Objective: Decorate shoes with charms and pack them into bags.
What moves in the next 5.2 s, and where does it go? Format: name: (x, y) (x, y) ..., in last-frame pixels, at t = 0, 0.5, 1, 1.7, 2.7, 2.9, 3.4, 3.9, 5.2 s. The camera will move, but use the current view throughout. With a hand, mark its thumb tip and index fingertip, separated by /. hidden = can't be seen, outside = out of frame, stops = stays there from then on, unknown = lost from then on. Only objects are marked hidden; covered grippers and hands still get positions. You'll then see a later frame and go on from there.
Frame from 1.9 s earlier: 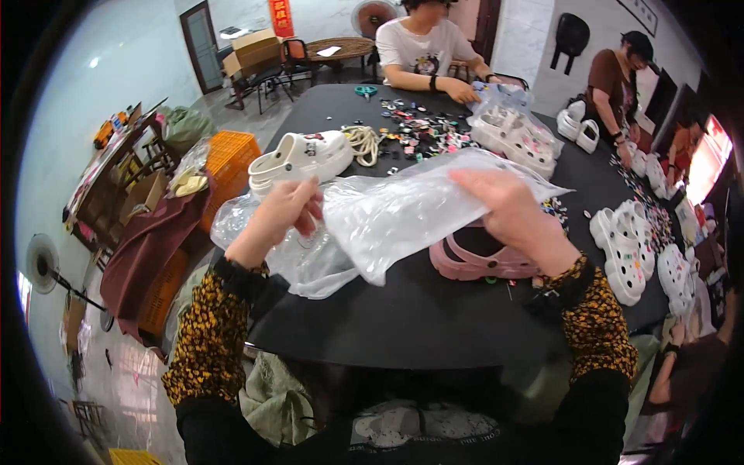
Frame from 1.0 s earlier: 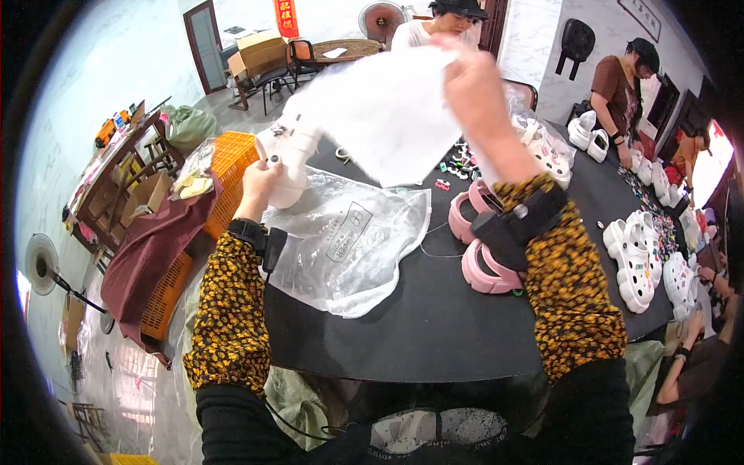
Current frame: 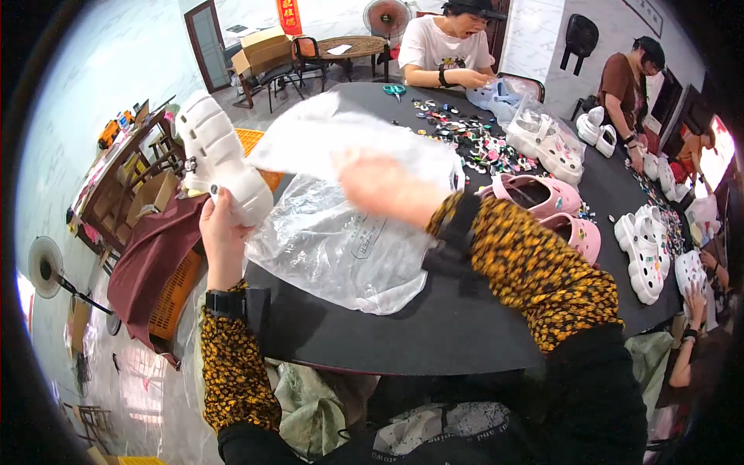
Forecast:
white plastic bag with handle: (349, 142) (362, 202) (463, 220) stops
white clog with charms: (221, 160) (197, 118) (345, 188) (351, 174) stops
pink clog with yellow and doll charms: (570, 238) (570, 238) (570, 238) (570, 238) (570, 238) (547, 248) (514, 267) (503, 283) (520, 281)
pink clog with blue flip-flop charm: (532, 195) (532, 195) (532, 195) (532, 195) (532, 195) (535, 194) (502, 204) (487, 226) (487, 226)
left hand: (224, 183)/(234, 183) (190, 174)/(193, 167) (324, 204)/(313, 196) (342, 296)/(339, 243) (527, 223)/(527, 191) (517, 219)/(508, 207) (456, 221)/(457, 216) (429, 253)/(444, 227) (480, 278)/(469, 264)
right hand: (358, 177)/(353, 166) (305, 254)/(302, 239) (355, 324)/(341, 296) (549, 286)/(542, 255) (596, 209)/(589, 202) (593, 210)/(585, 203) (592, 212)/(585, 206) (565, 227)/(560, 224) (535, 269)/(536, 263)

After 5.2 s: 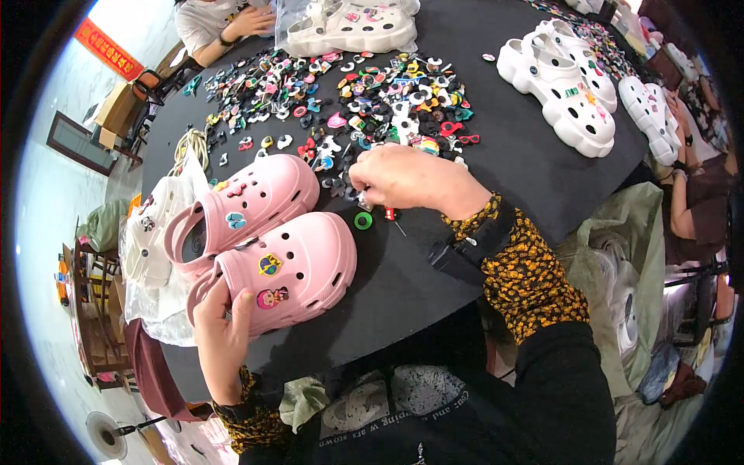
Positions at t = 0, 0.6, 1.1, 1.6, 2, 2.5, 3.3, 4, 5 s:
left hand: (245, 288)/(237, 273) (250, 289)/(254, 278) (251, 292)/(257, 281) (251, 290)/(256, 282) (253, 290)/(257, 279) (252, 291)/(257, 279) (254, 291)/(258, 276) (257, 291)/(264, 274) (267, 291)/(267, 278)
right hand: (369, 195)/(368, 187) (374, 151)/(366, 148) (358, 165)/(352, 155) (355, 171)/(353, 165) (353, 157)/(356, 150) (345, 172)/(340, 160) (349, 146)/(342, 142) (361, 139)/(357, 136) (323, 128)/(316, 124)

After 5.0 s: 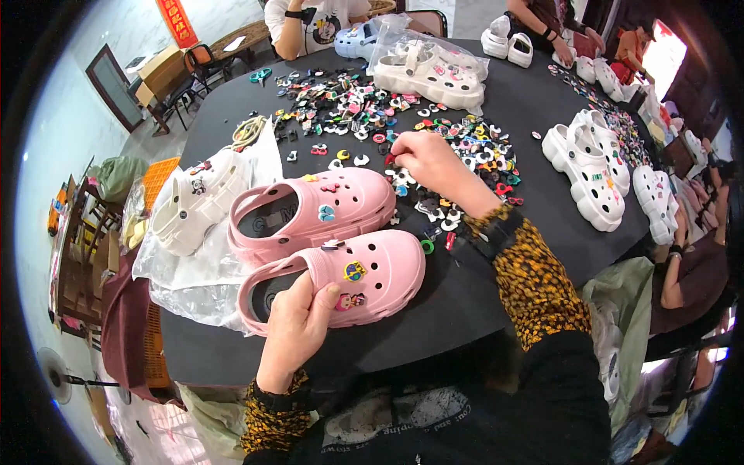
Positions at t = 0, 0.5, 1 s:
red bow charm: (392, 158) (387, 254) (381, 266)
right hand: (401, 160)/(395, 155) (405, 248)/(396, 246) (403, 261)/(381, 252)

